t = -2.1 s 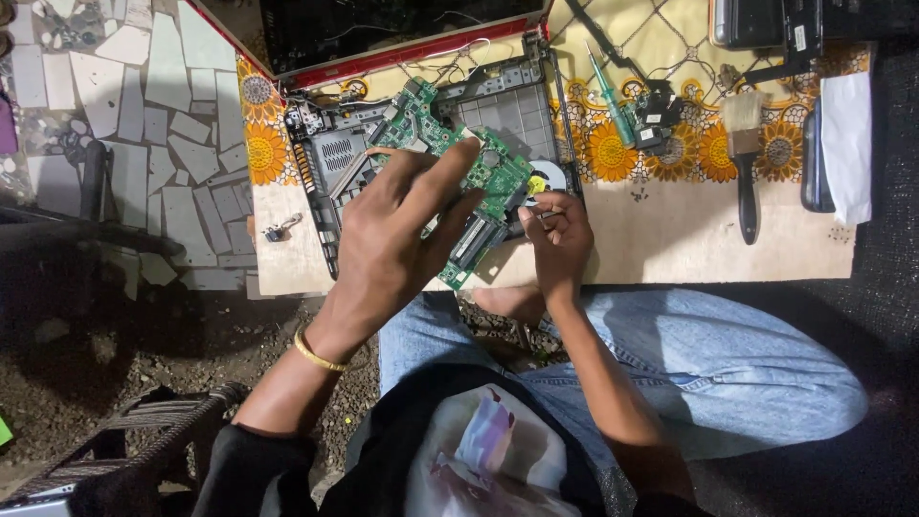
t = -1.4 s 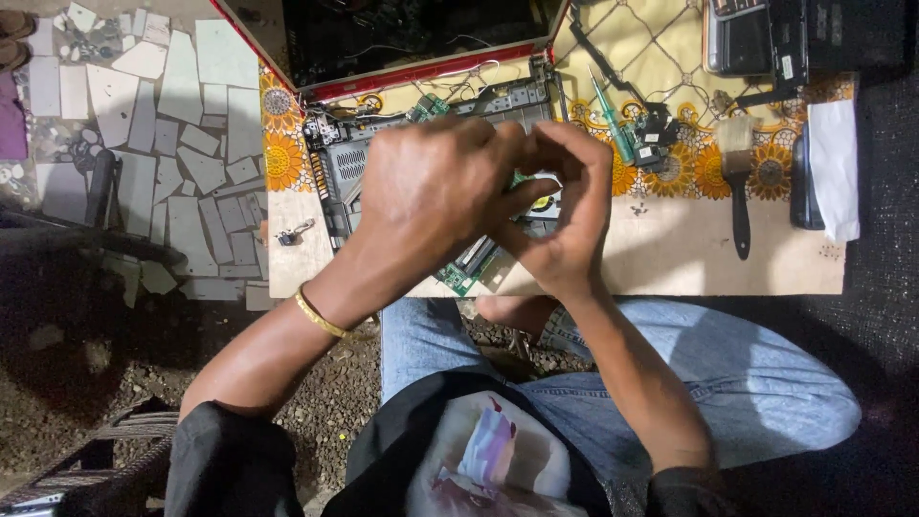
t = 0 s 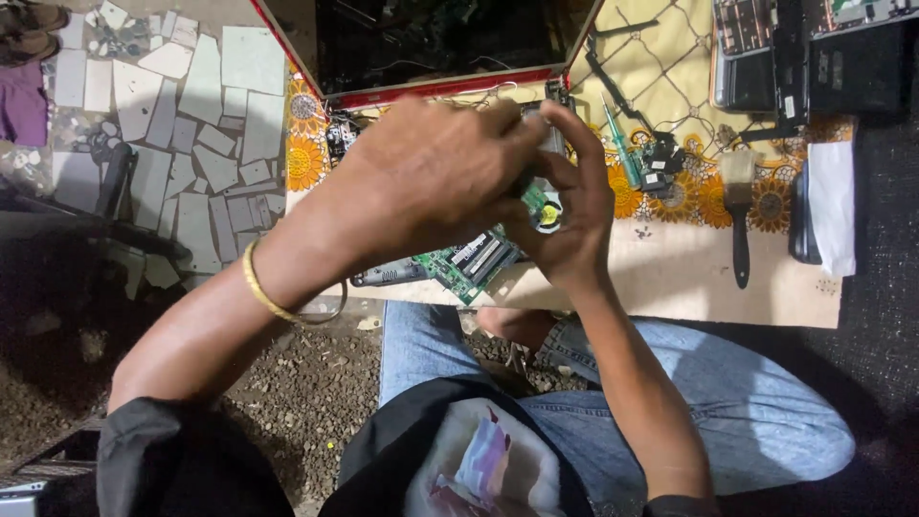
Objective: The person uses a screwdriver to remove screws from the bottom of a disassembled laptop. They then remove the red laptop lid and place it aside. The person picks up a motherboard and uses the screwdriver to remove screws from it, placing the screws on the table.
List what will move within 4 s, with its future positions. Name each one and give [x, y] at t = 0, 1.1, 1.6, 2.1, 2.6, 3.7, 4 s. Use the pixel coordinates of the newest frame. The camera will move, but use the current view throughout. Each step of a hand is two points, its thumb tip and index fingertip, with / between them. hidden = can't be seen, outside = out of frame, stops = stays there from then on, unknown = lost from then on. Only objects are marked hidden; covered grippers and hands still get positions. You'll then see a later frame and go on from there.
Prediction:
blue-handled screwdriver: [484, 175] hidden hidden [514, 168] hidden hidden hidden
left hand: [532, 196]/[512, 158] [507, 190]/[515, 159] [542, 184]/[503, 146] [532, 198]/[534, 152] [537, 184]/[509, 154] [543, 202]/[549, 133] [546, 210]/[547, 136]
right hand: [490, 197]/[551, 109] [465, 220]/[533, 108] [483, 193]/[548, 100] [502, 194]/[561, 100] [499, 209]/[564, 93] [488, 194]/[610, 86] [493, 198]/[607, 95]

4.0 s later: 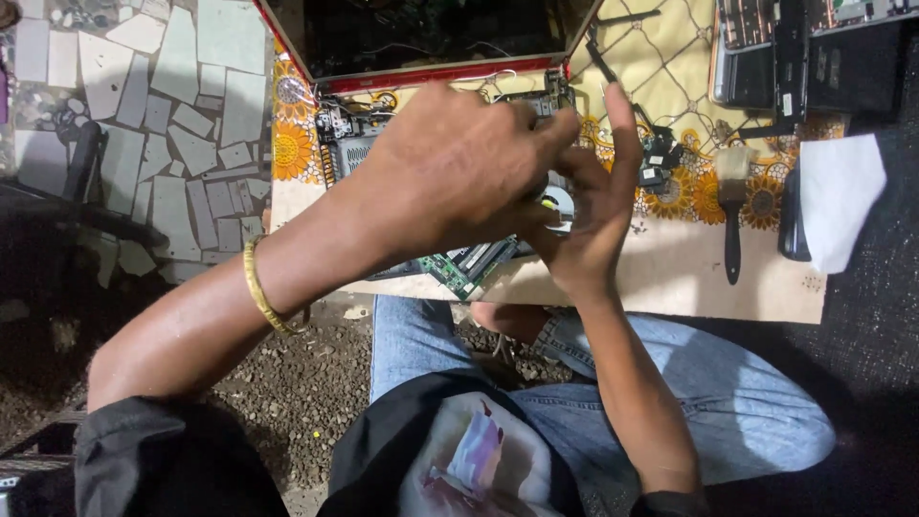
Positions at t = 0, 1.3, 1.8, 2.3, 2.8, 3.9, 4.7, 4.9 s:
left hand: [554, 215]/[557, 138] [556, 205]/[515, 153] [541, 187]/[539, 121] [548, 202]/[536, 140] [569, 187]/[500, 158] [564, 217]/[530, 159] [559, 193]/[506, 150] [536, 218]/[524, 134]
right hand: [498, 200]/[622, 98] [494, 203]/[574, 110] [504, 191]/[591, 104] [491, 198]/[554, 109] [485, 197]/[555, 110] [453, 207]/[515, 129] [479, 200]/[537, 133] [503, 207]/[545, 133]

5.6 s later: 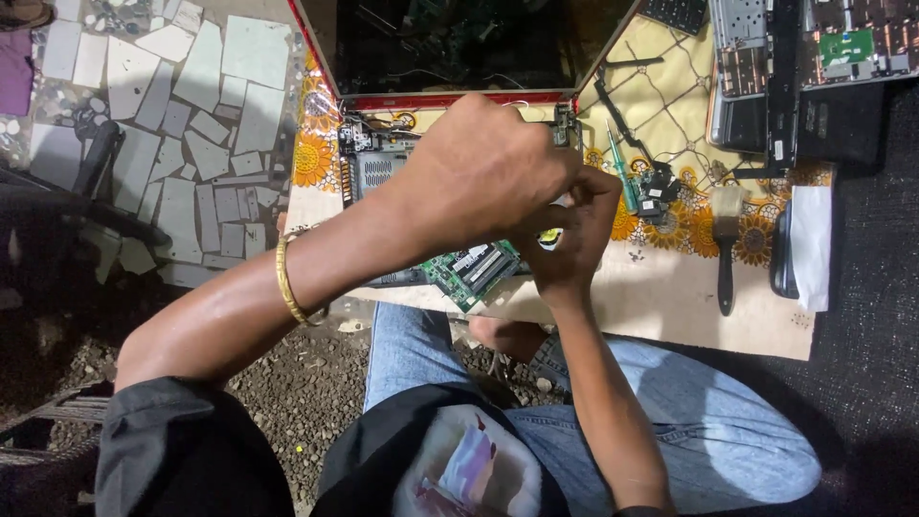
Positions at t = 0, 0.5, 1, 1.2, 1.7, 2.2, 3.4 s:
blue-handled screwdriver: hidden hidden hidden hidden [404, 216] [428, 226] [384, 212]
green laptop motherboard: [468, 267] [468, 267] [468, 267] [470, 280] [453, 209] stops
left hand: [574, 183]/[527, 173] [565, 222]/[550, 159] [569, 207]/[536, 179] [534, 206]/[509, 185] [353, 244]/[350, 214] [396, 271]/[397, 244] [349, 243]/[331, 215]
right hand: [513, 216]/[561, 180] [525, 212]/[565, 169] [517, 214]/[547, 171] [508, 234]/[525, 194] [489, 229]/[488, 228] [498, 220]/[486, 229] [466, 225]/[484, 212]

